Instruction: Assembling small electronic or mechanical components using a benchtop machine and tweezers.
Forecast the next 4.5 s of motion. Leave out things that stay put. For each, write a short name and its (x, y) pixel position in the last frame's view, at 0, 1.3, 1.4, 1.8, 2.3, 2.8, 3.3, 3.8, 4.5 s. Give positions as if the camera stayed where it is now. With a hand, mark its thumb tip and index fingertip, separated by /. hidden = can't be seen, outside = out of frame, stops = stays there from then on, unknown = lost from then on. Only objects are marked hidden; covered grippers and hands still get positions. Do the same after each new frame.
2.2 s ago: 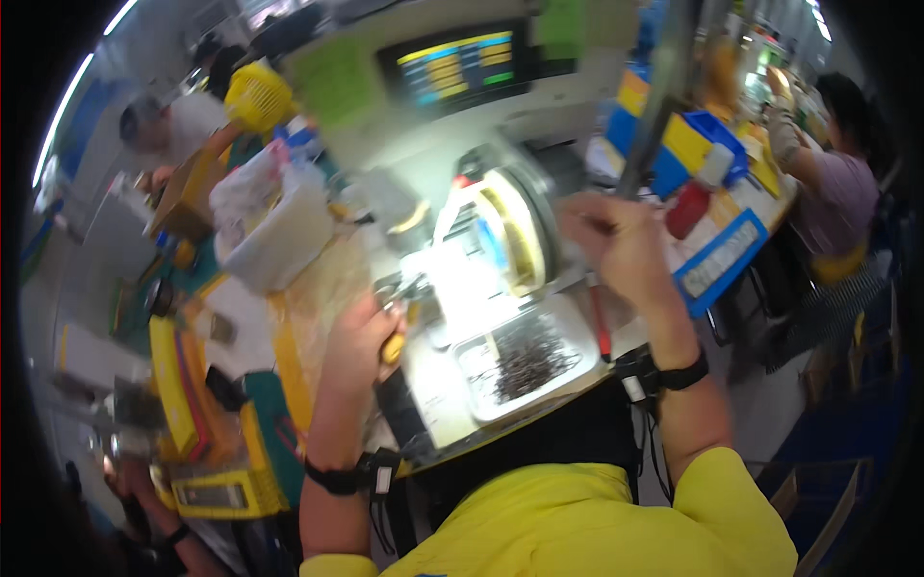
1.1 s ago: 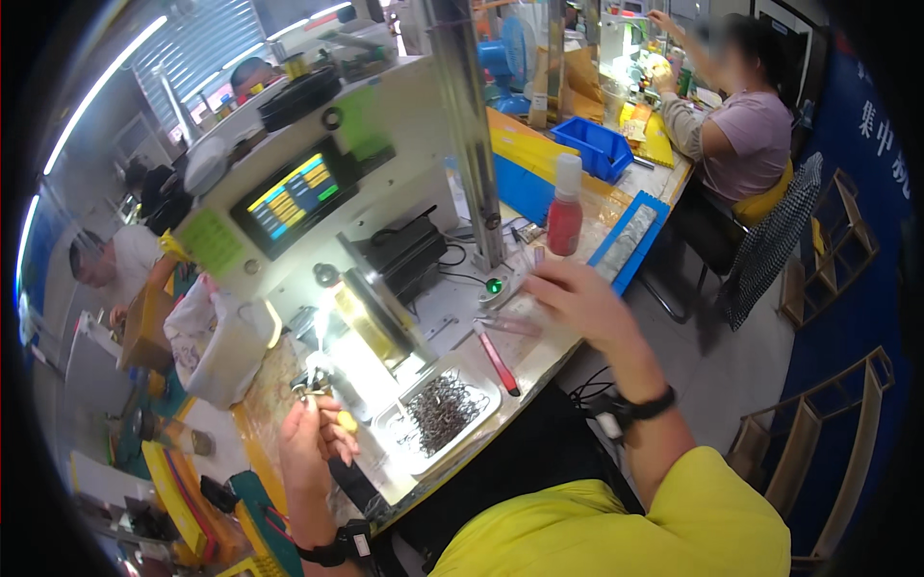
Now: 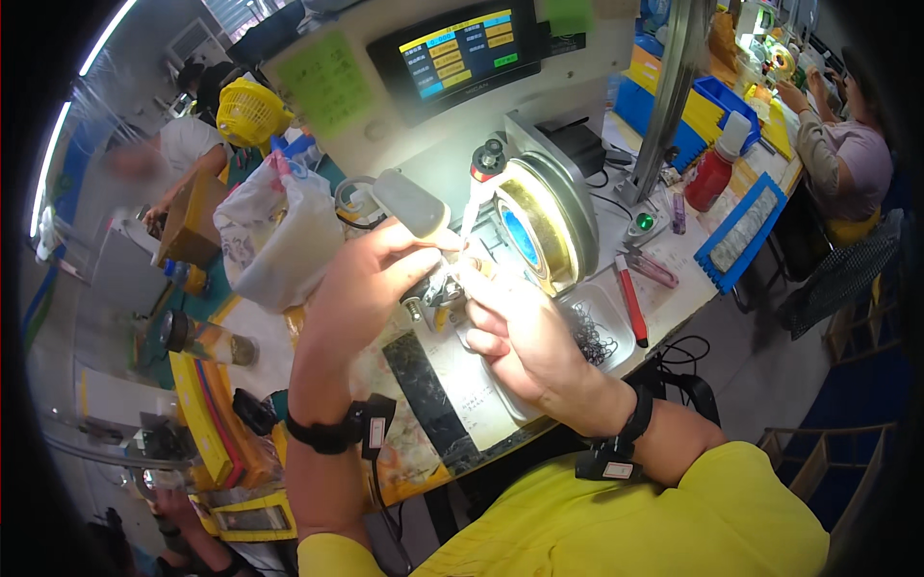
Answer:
left hand: (434, 257)/(452, 248) (441, 251)/(440, 249) (429, 261)/(425, 262) (450, 315)/(455, 310) (451, 318)/(454, 313) (457, 317)/(460, 311) (452, 325)/(459, 315) (446, 322)/(456, 315) (402, 317)/(394, 320)
right hand: (477, 273)/(469, 266) (491, 292)/(490, 293) (522, 331)/(526, 330) (515, 341)/(536, 328) (495, 318)/(502, 315) (544, 341)/(554, 329) (661, 254)/(652, 223) (678, 285)/(665, 290) (678, 285)/(664, 288)

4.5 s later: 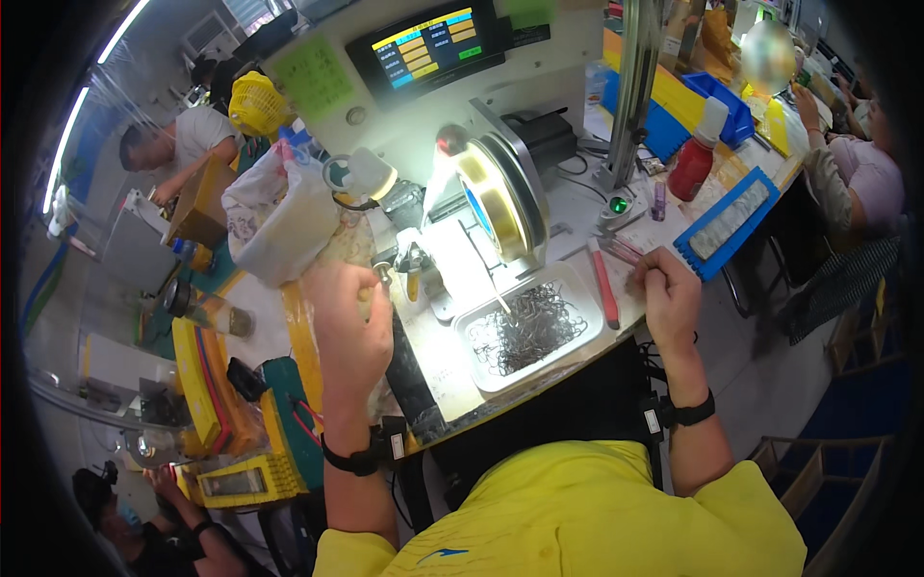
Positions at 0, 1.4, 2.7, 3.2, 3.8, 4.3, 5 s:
pink thread snips: (621, 250) (627, 217) (635, 209) (635, 208) (635, 210) (565, 230) (444, 267)
left hand: (381, 283)/(373, 285) (359, 270)/(366, 253) (360, 261)/(355, 241) (321, 260)/(341, 242) (372, 259)/(372, 232) (400, 237)/(397, 234) (417, 284)/(416, 276)
right hand: (657, 271)/(643, 274) (638, 231)/(631, 236) (647, 225)/(637, 232) (647, 226)/(638, 231) (646, 223)/(637, 234) (486, 311)/(488, 317) (472, 274)/(449, 302)

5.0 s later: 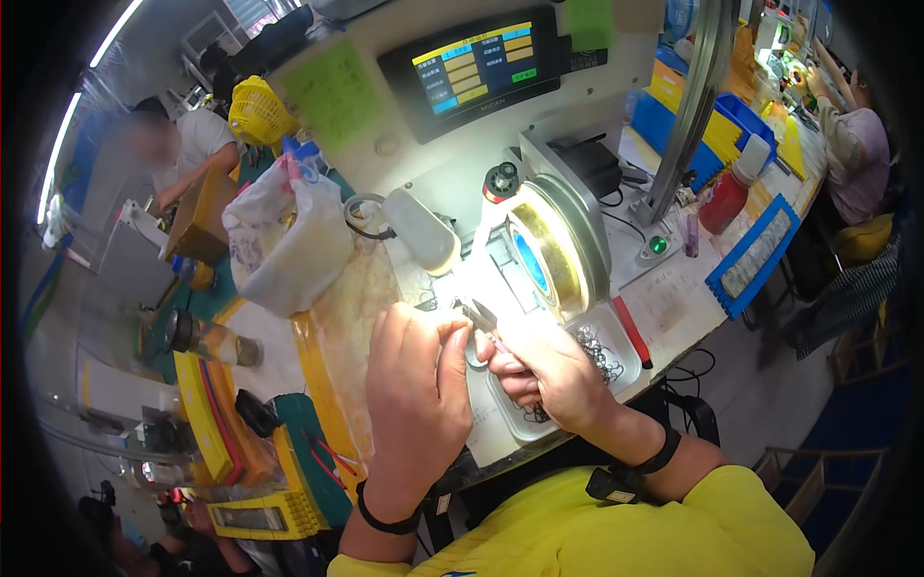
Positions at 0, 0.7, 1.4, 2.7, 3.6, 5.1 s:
pink thread snips: (482, 319) (571, 307) (647, 296) stops
small white glue bottle: (751, 157) (751, 157) (751, 157) (751, 157) (579, 214) (733, 156)
left hand: (456, 340)/(456, 333) (389, 371)/(393, 369) (435, 329)/(439, 316) (420, 354)/(421, 352) (468, 300)/(464, 299) (436, 328)/(439, 323)
right hand: (513, 326)/(488, 355) (579, 353)/(563, 355) (503, 338)/(498, 333) (703, 262)/(687, 271) (541, 225)/(551, 211) (739, 151)/(745, 141)

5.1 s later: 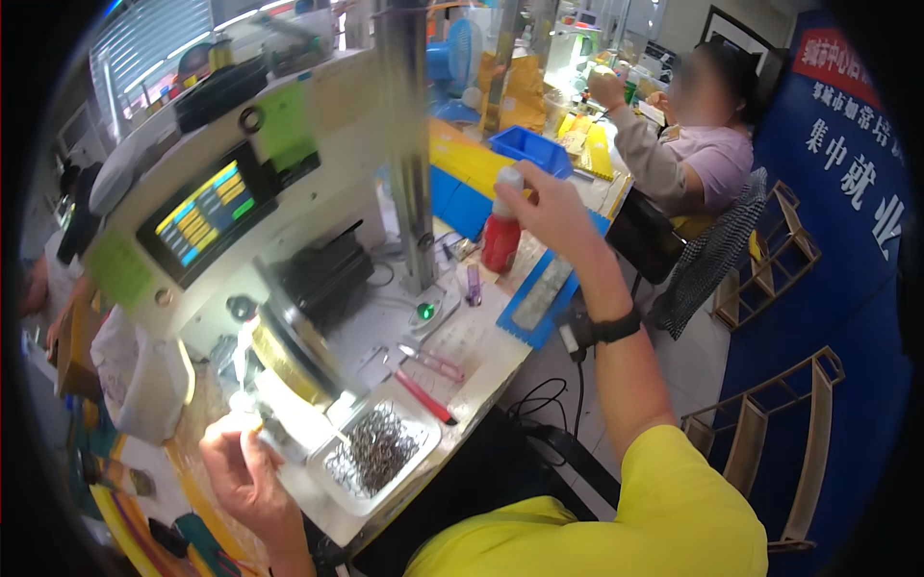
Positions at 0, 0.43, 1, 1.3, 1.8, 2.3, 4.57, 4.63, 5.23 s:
red utility knife: (423, 397) (419, 396) (508, 343) (395, 428) (358, 433) (369, 434) hidden hidden (420, 388)
left hand: (248, 434)/(248, 429) (273, 435)/(265, 439) (276, 425)/(269, 419) (283, 429)/(272, 425) (288, 433)/(279, 427) (290, 435)/(281, 428) (283, 439)/(273, 434) (284, 439)/(276, 435) (277, 410)/(253, 381)
right hand: (510, 183)/(521, 170) (420, 365)/(430, 347) (513, 333)/(479, 318) (388, 437)/(363, 413) (320, 432)/(314, 413) (353, 426)/(339, 414) (304, 435)/(292, 428) (304, 433)/(292, 428) (330, 342)/(308, 329)

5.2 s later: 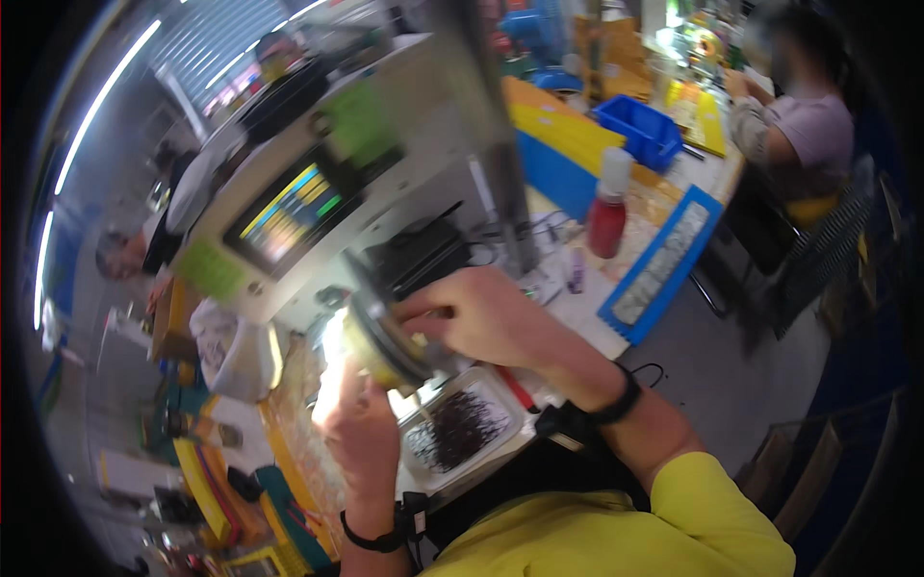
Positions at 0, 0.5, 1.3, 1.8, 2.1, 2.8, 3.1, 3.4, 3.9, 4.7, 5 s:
left hand: (369, 384)/(349, 356) (354, 398)/(362, 391) (604, 387)/(640, 347) (597, 386)/(631, 342) (575, 425)/(592, 374) (435, 536)/(419, 446) (437, 523)/(420, 443) (440, 523)/(422, 451) (432, 504)/(420, 450) (404, 496)/(405, 453) (404, 494)/(400, 452)
right hand: (424, 330)/(403, 315) (555, 237)/(553, 222) (665, 347)/(666, 341) (651, 345)/(656, 338) (747, 375)/(751, 373) (468, 499)/(458, 461) (463, 497)/(452, 459) (469, 489)/(454, 458) (463, 492)/(457, 470) (460, 494)/(455, 482) (455, 496)/(451, 488)

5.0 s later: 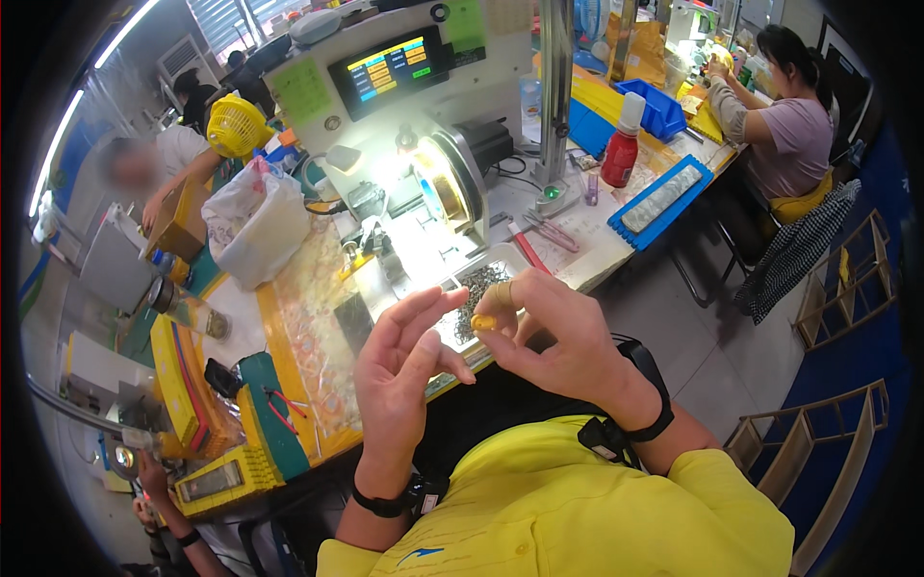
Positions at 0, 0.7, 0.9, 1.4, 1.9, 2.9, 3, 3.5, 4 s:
left hand: (433, 333)/(433, 292) (454, 330)/(441, 297) (448, 330)/(437, 300) (454, 337)/(432, 297) (447, 338)/(430, 300) (421, 342)/(412, 292) (422, 348)/(420, 294) (379, 339)/(369, 307) (375, 310)/(385, 302)
right hand: (489, 331)/(493, 307) (476, 336)/(474, 314) (476, 335)/(474, 314) (476, 334)/(469, 312) (472, 331)/(475, 310) (466, 349)/(454, 320) (459, 355)/(450, 327) (554, 267)/(544, 249) (530, 283)/(534, 276)

